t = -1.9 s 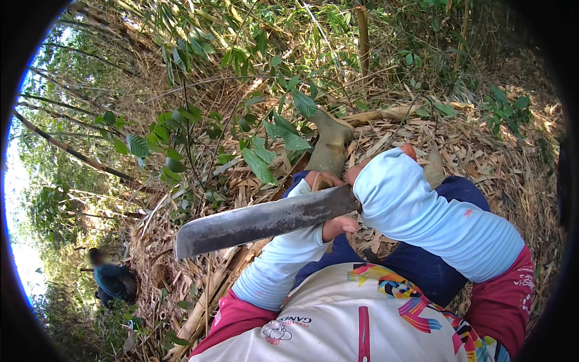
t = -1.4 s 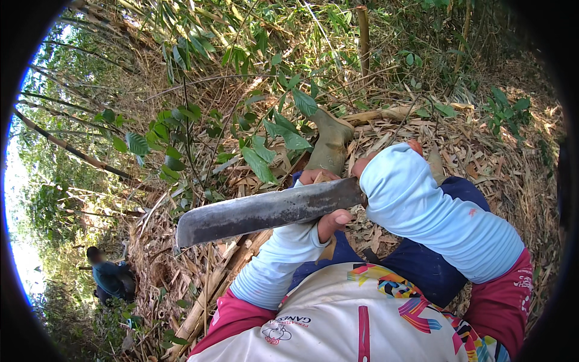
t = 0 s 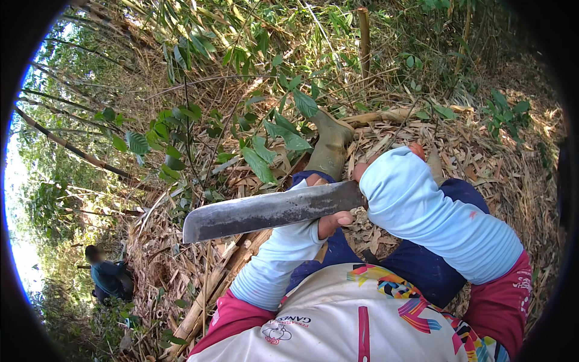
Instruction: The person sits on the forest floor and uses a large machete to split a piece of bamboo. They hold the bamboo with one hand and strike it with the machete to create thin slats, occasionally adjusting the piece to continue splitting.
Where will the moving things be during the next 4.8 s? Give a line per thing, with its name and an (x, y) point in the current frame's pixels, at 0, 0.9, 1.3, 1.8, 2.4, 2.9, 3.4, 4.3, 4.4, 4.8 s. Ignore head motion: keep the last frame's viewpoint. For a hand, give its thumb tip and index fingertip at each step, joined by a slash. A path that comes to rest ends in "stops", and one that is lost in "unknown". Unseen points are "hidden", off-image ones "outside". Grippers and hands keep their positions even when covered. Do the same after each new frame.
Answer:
machete with orange-brown handle: (299, 205) (301, 207) (300, 203) (298, 204) (316, 130) (355, 110) (350, 137) (331, 210) (344, 219) (396, 254)
carved bamboo piece with pointed end: (323, 237) (320, 232) (320, 227) (318, 228) (321, 209) (313, 213) (310, 213) (300, 222) (296, 219) (301, 210)
left hand: (350, 215)/(341, 197) (346, 213)/(337, 194) (350, 209)/(339, 190) (350, 212)/(338, 194) (351, 210)/(331, 191) (334, 189)/(317, 176) (302, 173)/(298, 153) (228, 157)/(245, 153) (219, 156)/(240, 152) (260, 164)/(277, 150)
right hand: (369, 188)/(365, 176) (369, 192)/(365, 176) (369, 190)/(366, 175) (371, 194)/(368, 177) (360, 178)/(372, 161) (368, 159)/(366, 118) (363, 177)/(348, 133) (336, 255)/(344, 230) (334, 255)/(344, 236) (335, 251)/(347, 232)

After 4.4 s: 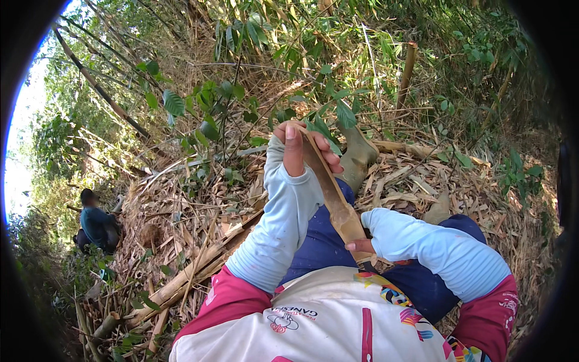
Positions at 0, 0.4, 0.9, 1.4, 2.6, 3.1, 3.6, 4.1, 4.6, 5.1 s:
machete with orange-brown handle: (367, 219) (404, 261) (343, 165) (340, 157) (370, 168) (380, 165) (385, 160) (373, 165) (351, 188) (375, 168)
carved bamboo piece with pointed end: (337, 201) (343, 194) (371, 171) (365, 172) (321, 151) (317, 154) (314, 157) (305, 156) (285, 165) (274, 173)
left hand: (290, 126)/(304, 130) (325, 143)/(335, 140) (366, 209)/(365, 173) (366, 204)/(355, 164) (333, 172)/(313, 141) (323, 171)/(310, 144) (313, 173)/(304, 146) (281, 156)/(292, 132) (212, 120)/(237, 92) (213, 121)/(236, 101)
right hand: (350, 249)/(360, 236) (353, 244)/(364, 233) (368, 231)/(368, 218) (373, 235)/(376, 213) (382, 213)/(381, 205) (388, 204)/(388, 201) (393, 197)/(391, 198) (382, 210)/(381, 208) (360, 242)/(362, 227) (382, 219)/(389, 161)

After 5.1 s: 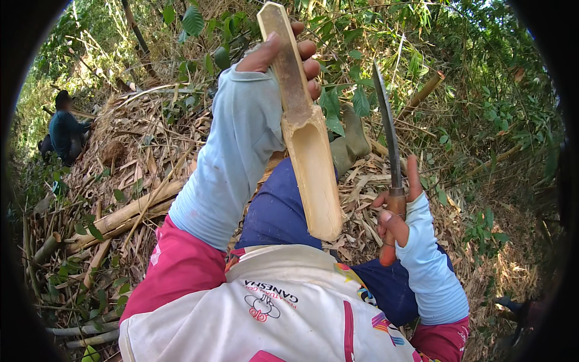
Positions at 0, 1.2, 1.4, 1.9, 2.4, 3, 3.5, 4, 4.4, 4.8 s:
machete with orange-brown handle: (394, 163) (427, 197) (432, 191) (458, 210) (433, 249) (409, 234) (413, 236) (460, 253) (445, 277) (443, 283)
carved bamboo piece with pointed end: (303, 122) (302, 171) (291, 154) (299, 151) (336, 122) (393, 126) (398, 142) (274, 136) (261, 160) (307, 189)
left hand: (266, 36)/(297, 31) (310, 239)/(317, 211) (302, 219)/(305, 193) (289, 206)/(299, 173) (305, 164)/(321, 151) (334, 170)/(359, 153) (343, 187)/(364, 169) (300, 213)/(303, 140) (299, 208)/(296, 170) (324, 239)/(330, 210)
right hand: (385, 214)/(407, 163) (391, 213)/(391, 210) (405, 207)/(401, 208) (446, 208)/(435, 215) (443, 245)/(443, 238) (403, 257)/(432, 217) (408, 259)/(434, 219) (468, 250)/(497, 223) (464, 266)/(457, 267) (459, 274)/(451, 276)

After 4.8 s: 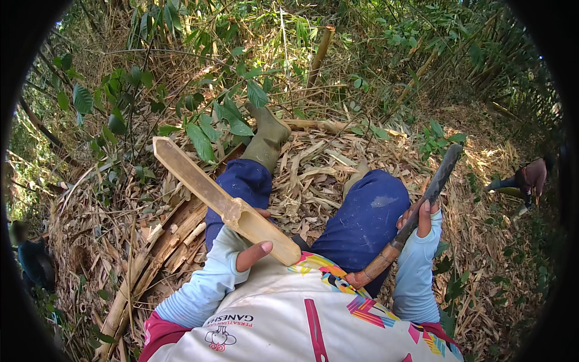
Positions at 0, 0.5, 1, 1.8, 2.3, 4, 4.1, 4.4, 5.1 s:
machete with orange-brown handle: (416, 217) (418, 213) (412, 214) (354, 199) (348, 193) (325, 216) (324, 216) (315, 212) (312, 217)
carved bamboo piece with pointed end: (231, 208) (232, 210) (234, 222) (243, 272) (252, 257) (301, 224) (301, 224) (300, 225) (304, 232)
left hand: (269, 245)/(263, 214) (268, 246)/(263, 212) (274, 254)/(267, 218) (236, 309)/(254, 263) (234, 293)/(242, 247) (296, 229)/(303, 237) (297, 228)/(305, 237) (300, 225)/(305, 233) (303, 233)/(305, 245)
right hand: (427, 201)/(420, 206) (420, 211)/(418, 200) (398, 239)/(412, 203) (348, 258)/(368, 208) (345, 251)/(366, 202) (336, 249)/(340, 223) (337, 249)/(340, 222) (335, 240)/(334, 217) (326, 236)/(324, 225)

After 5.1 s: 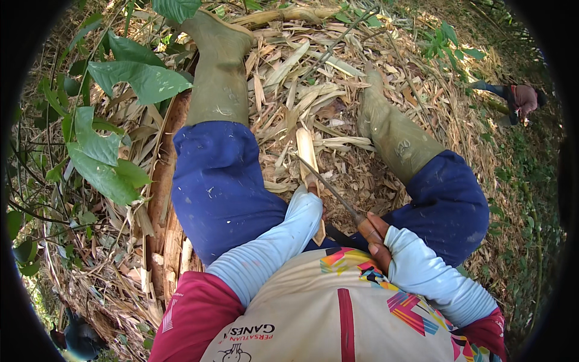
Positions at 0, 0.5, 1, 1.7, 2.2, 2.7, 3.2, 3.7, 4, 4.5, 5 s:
carved bamboo piece with pointed end: (310, 178) (309, 175) (309, 173) (309, 169) (306, 173) (307, 169) (308, 167) (313, 166) (317, 165) stops
left hand: (310, 181)/(316, 196) (311, 181)/(313, 193) (312, 179)/(313, 191) (314, 177)/(319, 189) (310, 183)/(314, 193) (318, 182)/(321, 191) (326, 187)/(323, 191) (333, 183)/(330, 188) (344, 189)/(340, 193) (346, 185)/(343, 192) (344, 182)/(339, 187)
right hand: (380, 248)/(371, 223) (379, 248)/(370, 226) (379, 245)/(370, 222) (377, 239)/(369, 217) (373, 240)/(366, 214) (384, 238)/(376, 214) (381, 243)/(373, 220) (378, 246)/(371, 224) (382, 244)/(375, 223) (382, 245)/(374, 228) (372, 244)/(371, 235)

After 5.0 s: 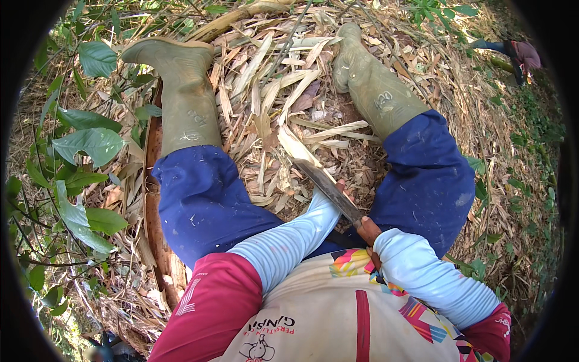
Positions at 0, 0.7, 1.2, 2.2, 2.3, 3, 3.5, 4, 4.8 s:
machete with orange-brown handle: (344, 205) (348, 208) (344, 204) (345, 205) (347, 207) (344, 199) (339, 193) (343, 197) (343, 195)
right hand: (371, 251)/(370, 240) (384, 258)/(377, 237) (377, 250)/(368, 224) (382, 255)/(374, 232) (387, 258)/(374, 231) (377, 246)/(368, 221) (374, 243)/(364, 213) (377, 245)/(366, 220) (382, 238)/(368, 219)

